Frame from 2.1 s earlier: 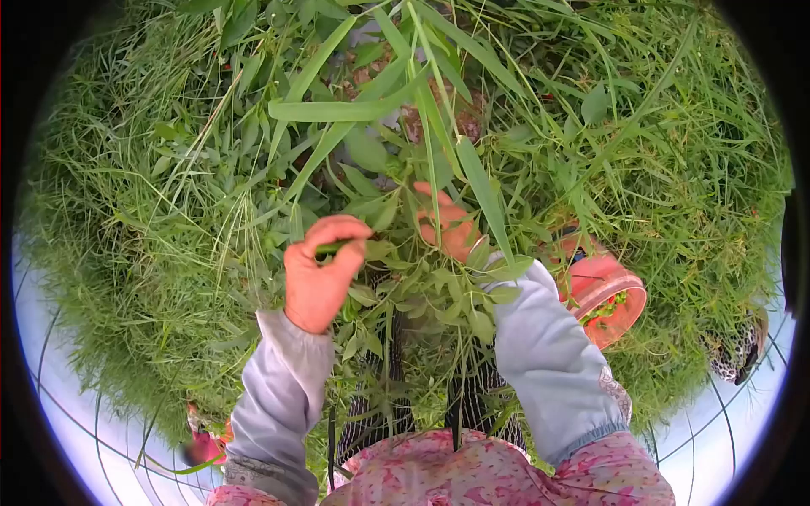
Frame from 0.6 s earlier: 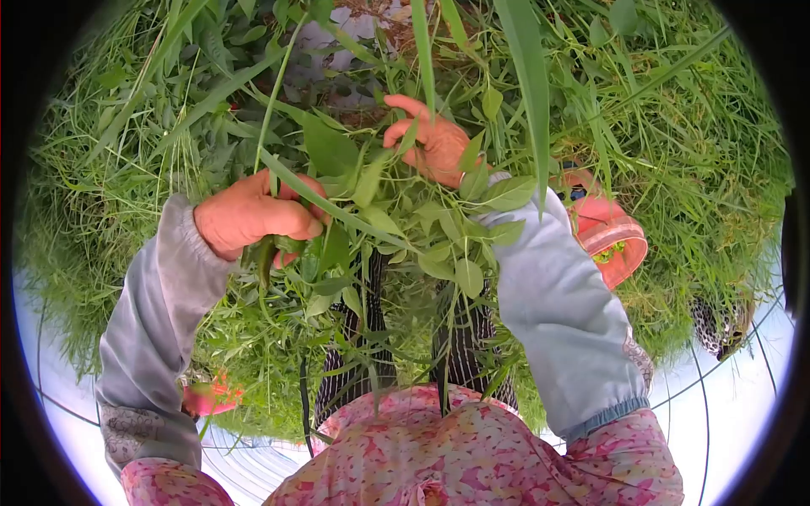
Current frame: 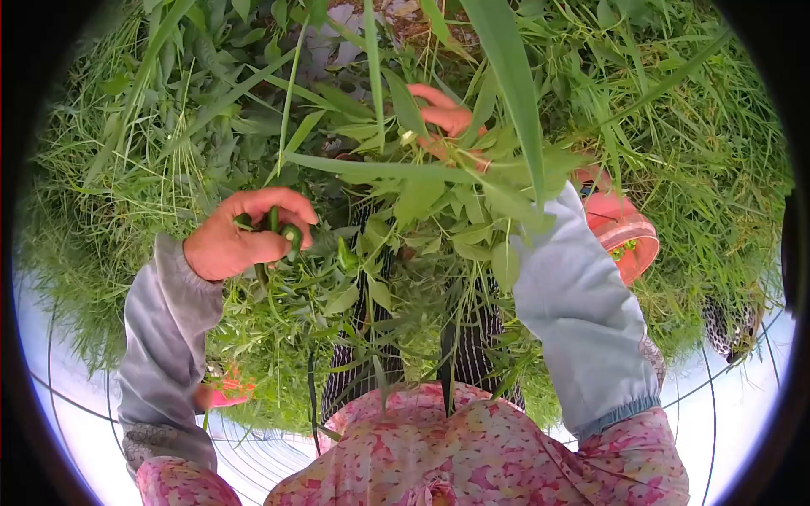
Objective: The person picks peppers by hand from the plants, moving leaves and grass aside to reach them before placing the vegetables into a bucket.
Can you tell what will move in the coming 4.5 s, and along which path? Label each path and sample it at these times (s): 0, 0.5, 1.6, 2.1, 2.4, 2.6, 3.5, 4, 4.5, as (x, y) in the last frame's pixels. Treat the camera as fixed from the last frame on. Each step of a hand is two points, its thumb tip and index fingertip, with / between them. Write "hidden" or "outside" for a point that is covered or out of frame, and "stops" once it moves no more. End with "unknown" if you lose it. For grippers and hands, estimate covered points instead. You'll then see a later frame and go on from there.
handful of long green peppers: (273, 231) (293, 229) hidden hidden (309, 338) outside outside hidden outside
light green pepper plant: (430, 196) (435, 196) (450, 185) (440, 196) (422, 321) (422, 321) hidden hidden hidden
left hand: (286, 247)/(306, 229) (344, 278)/(352, 255) (396, 197)/(403, 184) (366, 261)/(367, 252) (340, 342)/(343, 331) outside outside unknown
right hand: (415, 134)/(405, 126) (419, 140)/(412, 134) (413, 137)/(409, 122) (418, 139)/(418, 109) (490, 249)/(497, 182) (485, 491)/(493, 432) outside outside (636, 497)/outside

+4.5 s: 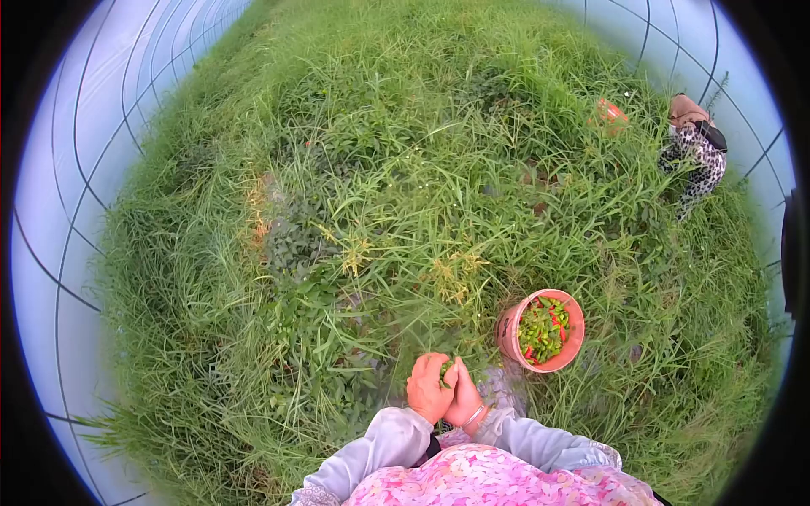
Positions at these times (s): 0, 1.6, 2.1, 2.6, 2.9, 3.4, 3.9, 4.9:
dark-leaved pepper plant: hidden hidden hidden (342, 415) (342, 415) (342, 415) (362, 429) (362, 429)
left hand: (454, 370)/(445, 359) (450, 372)/(441, 365) (383, 382)/(379, 382) (367, 441)/(358, 431) (376, 464)/(371, 451) (360, 444)/(356, 441) (365, 440)/(363, 429) (370, 453)/(367, 455)
right hand: (459, 360)/(448, 371) (551, 324)/(551, 318) (421, 315)/(419, 315) (398, 392)/(390, 388) (428, 387)/(423, 385) (382, 427)/(373, 427) (392, 435)/(385, 433) (388, 426)/(392, 424)

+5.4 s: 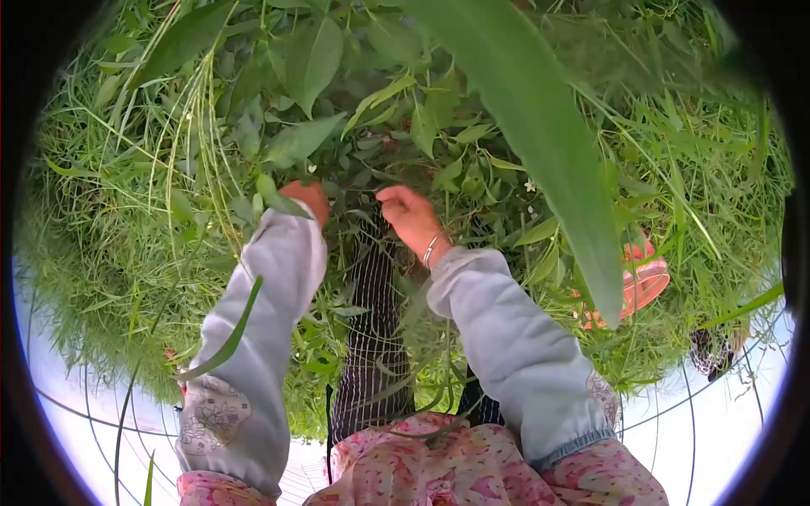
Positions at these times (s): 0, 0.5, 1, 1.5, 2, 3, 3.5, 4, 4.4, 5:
few green peppers: hidden hidden hidden hidden (304, 175) (340, 281) (374, 361) (690, 355) (651, 334) hidden
few green peppers: hidden hidden hidden hidden hidden (424, 274) (474, 298) (612, 339) (649, 348) hidden
dark-leaved pepper plant: (335, 196) (310, 225) (356, 187) (341, 208) (326, 231) stops
left hand: (315, 198)/(309, 189) (313, 191)/(317, 190) (308, 176)/(307, 160) (321, 159)/(318, 141) (314, 182)/(311, 168) (341, 294)/(326, 277) (378, 366)/(375, 346) (682, 361)/(703, 332) (658, 382)/(678, 367) (579, 233)/(584, 199)
right hand: (379, 208)/(377, 198) (340, 217)/(347, 204) (355, 223)/(365, 216) (397, 186)/(397, 184) (367, 137)/(374, 129) (412, 244)/(396, 246) (475, 262)/(451, 263) (673, 319)/(678, 307) (655, 354)/(656, 333) (711, 344)/(704, 334)

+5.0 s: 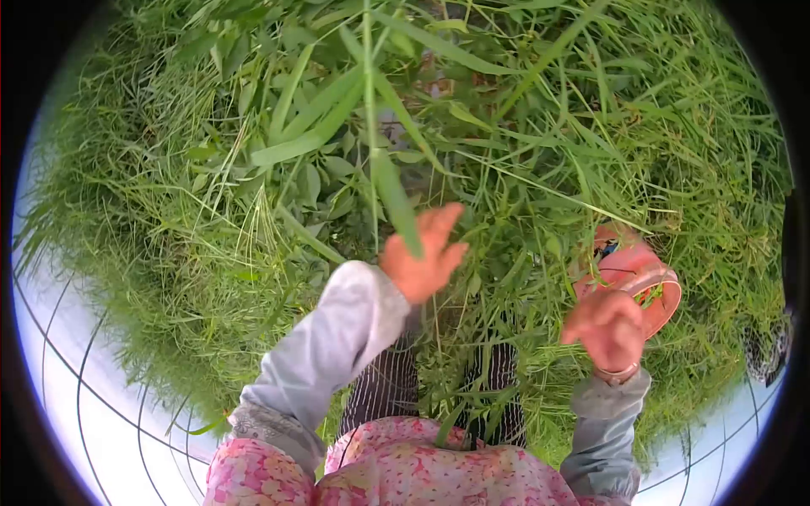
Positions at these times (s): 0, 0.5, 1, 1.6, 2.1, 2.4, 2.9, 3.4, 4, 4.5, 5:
dark-leaved pepper plant: (323, 209) (323, 209) (323, 209) (323, 240) (334, 241) (332, 236) (351, 236) (344, 234) (335, 230) (323, 232) (331, 233)
left hand: (454, 248)/(458, 225) (303, 191)/(300, 168) (283, 219)/(283, 198) (341, 251)/(344, 243) (343, 277)/(345, 274) (344, 275)/(345, 269) (381, 216)/(383, 194) (364, 257)/(372, 244) (367, 252)/(376, 236) (305, 219)/(303, 209) (317, 214)/(308, 200)
right hand: (616, 320)/(593, 309) (415, 200)/(411, 178) (335, 219)/(330, 204) (336, 288)/(334, 283) (352, 242)/(347, 237) (354, 223)/(354, 219) (386, 278)/(383, 272) (378, 195)/(376, 196) (365, 225)/(371, 220) (343, 254)/(338, 252) (344, 256)/(337, 254)

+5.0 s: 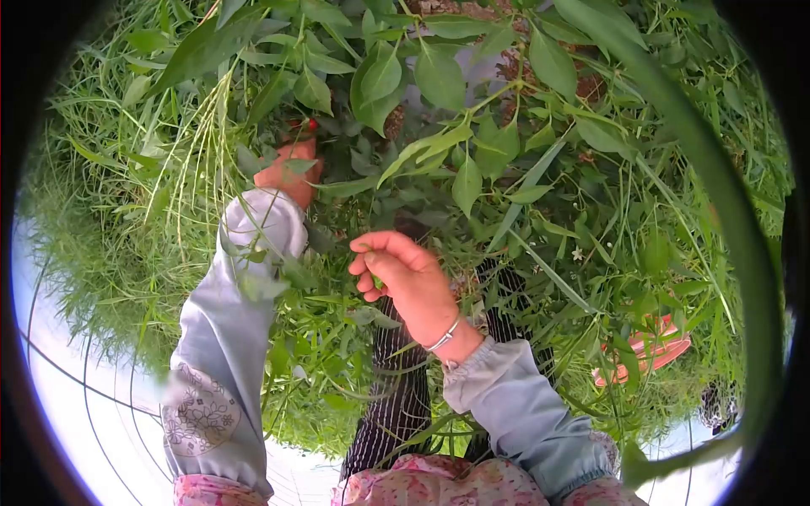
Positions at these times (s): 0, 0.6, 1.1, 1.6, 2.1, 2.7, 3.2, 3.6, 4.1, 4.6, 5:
handful of small green peppers: (377, 278) (372, 276) (374, 261) (399, 245) (411, 244) (405, 254) (409, 252) (413, 249) (417, 245) (401, 254) (408, 245)
dark-leaved pepper plant: (342, 202) (335, 215) (331, 189) (331, 189) (347, 196) (343, 206) (341, 206) (325, 188) (327, 212) (326, 205) (318, 185)
left hand: (316, 160)/(305, 135) (340, 195)/(321, 174) (374, 276)/(365, 230) (396, 257)/(398, 221) (343, 181)/(338, 165) (340, 158)/(331, 132) (359, 175)/(353, 166) (401, 249)/(409, 207) (293, 159)/(279, 147) (283, 165)/(277, 153) (361, 234)/(351, 205)
right hand: (371, 256)/(357, 248) (363, 255)/(351, 248) (378, 231)/(368, 220) (401, 221)/(395, 215) (412, 217)/(400, 211) (399, 227)/(388, 218) (405, 220)/(394, 214) (399, 216)/(390, 211) (419, 207)/(401, 213) (401, 221)/(389, 224) (403, 212)/(395, 204)

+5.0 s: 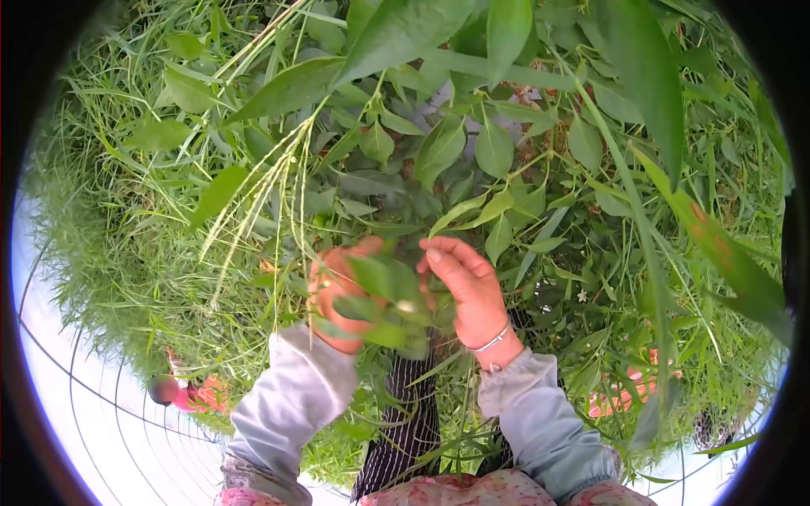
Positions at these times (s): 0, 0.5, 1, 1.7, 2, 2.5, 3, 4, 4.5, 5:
handful of small green peppers: (438, 285) (446, 275) (431, 277) (418, 276) (412, 263) hidden hidden hidden hidden hidden
dark-leaved pepper plant: (354, 221) (380, 227) (353, 250) (365, 247) (354, 252) (358, 269) (351, 276) (344, 297) (402, 289) (391, 280)
left hand: (393, 271)/(384, 243) (391, 190)/(395, 157) (346, 230)/(368, 202) (354, 271)/(346, 235) (396, 288)/(388, 266) (426, 303)/(417, 279) (323, 322)/(322, 296) (333, 359)/(325, 330) (394, 395)/(398, 385) (384, 301)/(395, 298)
right hand: (436, 255)/(427, 246) (452, 244)/(439, 248) (435, 247)/(425, 251) (418, 251)/(410, 250) (412, 258)/(405, 247) (378, 268)/(372, 251) (391, 235)/(390, 228) (365, 228)/(368, 238) (401, 216)/(395, 230) (395, 218)/(391, 233)

